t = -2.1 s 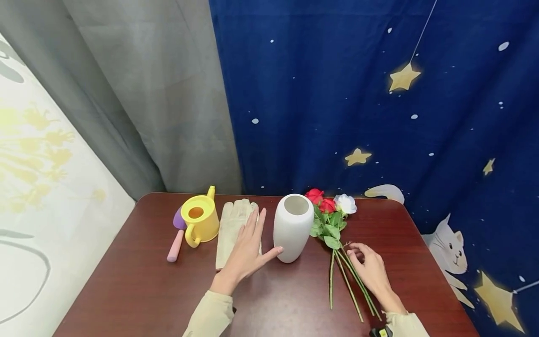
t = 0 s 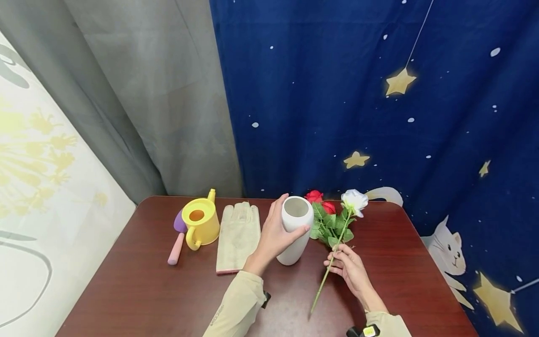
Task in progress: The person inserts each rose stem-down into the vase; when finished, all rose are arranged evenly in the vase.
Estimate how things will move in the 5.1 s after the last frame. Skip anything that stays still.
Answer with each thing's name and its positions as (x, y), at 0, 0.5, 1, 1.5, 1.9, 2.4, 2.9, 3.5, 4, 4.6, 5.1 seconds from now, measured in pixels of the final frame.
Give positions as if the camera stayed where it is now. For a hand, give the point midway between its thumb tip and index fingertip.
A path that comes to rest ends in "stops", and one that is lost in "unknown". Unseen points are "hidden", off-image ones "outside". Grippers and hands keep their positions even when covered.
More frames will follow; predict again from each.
white rose: (342, 234) (361, 225) (360, 233) (338, 252) (339, 257) (347, 256) (381, 242) (419, 226) (427, 207) (416, 192) (407, 186)
left hand: (293, 210) (294, 210) (294, 210) (294, 210) (293, 210) (293, 210) (290, 209) (285, 223) stops
right hand: (329, 255) (339, 241) (353, 240) (333, 265) (322, 259) (329, 255) (365, 243) (402, 225) (403, 204) (391, 187) (374, 183)

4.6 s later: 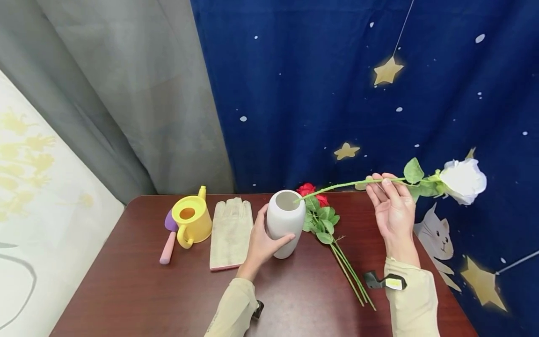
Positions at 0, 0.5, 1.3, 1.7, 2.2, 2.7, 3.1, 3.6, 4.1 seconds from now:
white rose: (404, 182) (395, 176) (374, 170) (365, 175) (348, 176) (303, 181) stops
right hand: (380, 178) (363, 175) (335, 176) (328, 182) (312, 186) (312, 218) (329, 234) (339, 247) (335, 248)

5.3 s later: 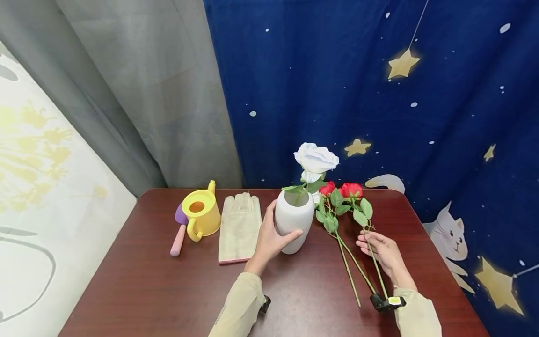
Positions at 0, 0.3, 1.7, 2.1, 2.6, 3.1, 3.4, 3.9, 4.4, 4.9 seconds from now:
red rose: (364, 225) (369, 221) (396, 236) (400, 232) (415, 224) (425, 215) (428, 209) (427, 200) (436, 193) (425, 187)
right hand: (359, 235) (364, 233) (370, 237) (371, 232) (386, 223) (391, 214) (392, 208) (388, 200) (383, 195) (370, 191)

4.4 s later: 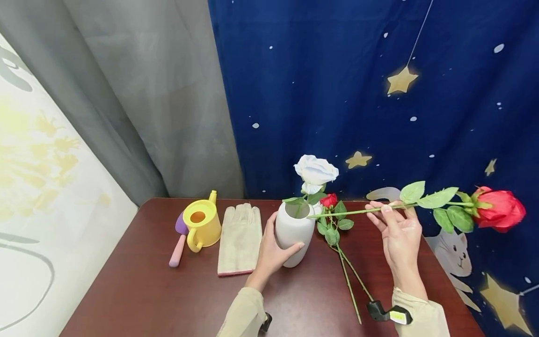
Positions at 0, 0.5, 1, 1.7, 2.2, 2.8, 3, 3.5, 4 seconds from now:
red rose: (433, 204) (423, 198) (408, 196) (391, 191) (385, 190) (359, 190) (361, 189) (346, 189) (337, 196)
right hand: (383, 206) (370, 202) (352, 202) (333, 203) (326, 202) (312, 211) (317, 210) (308, 207) (311, 212)

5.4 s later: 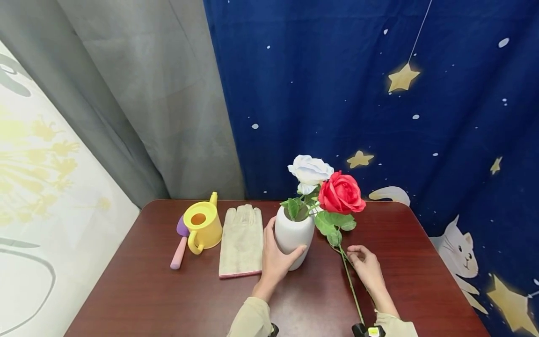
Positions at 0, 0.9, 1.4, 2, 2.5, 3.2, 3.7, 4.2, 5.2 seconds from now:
red rose: (337, 238) (337, 237) (340, 237) (342, 235) (352, 231) (362, 227) (360, 227) (372, 239) (379, 254)
left hand: (286, 230) (286, 231) (287, 231) (286, 232) (290, 234) (290, 220) (294, 219) stops
right hand: (345, 252) (335, 265) (338, 265) (338, 257) (343, 246) (348, 248) (349, 251) (356, 255) (365, 259)

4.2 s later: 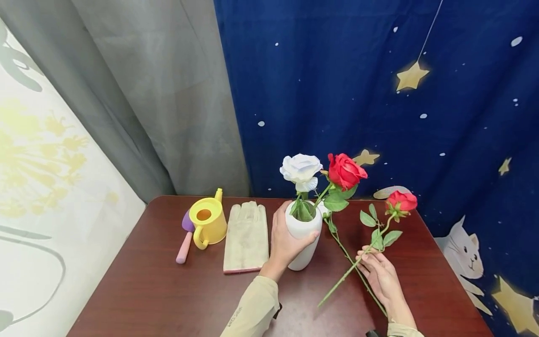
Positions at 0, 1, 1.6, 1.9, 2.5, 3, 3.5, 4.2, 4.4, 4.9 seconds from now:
red rose: (379, 238) (386, 250) (384, 251) (388, 253) (387, 257) (409, 256) (427, 252) (442, 223) (440, 216) (440, 196)
right hand: (361, 254) (369, 258) (370, 257) (371, 258) (374, 261) (387, 257) (402, 247) (396, 217) (387, 213) (373, 200)

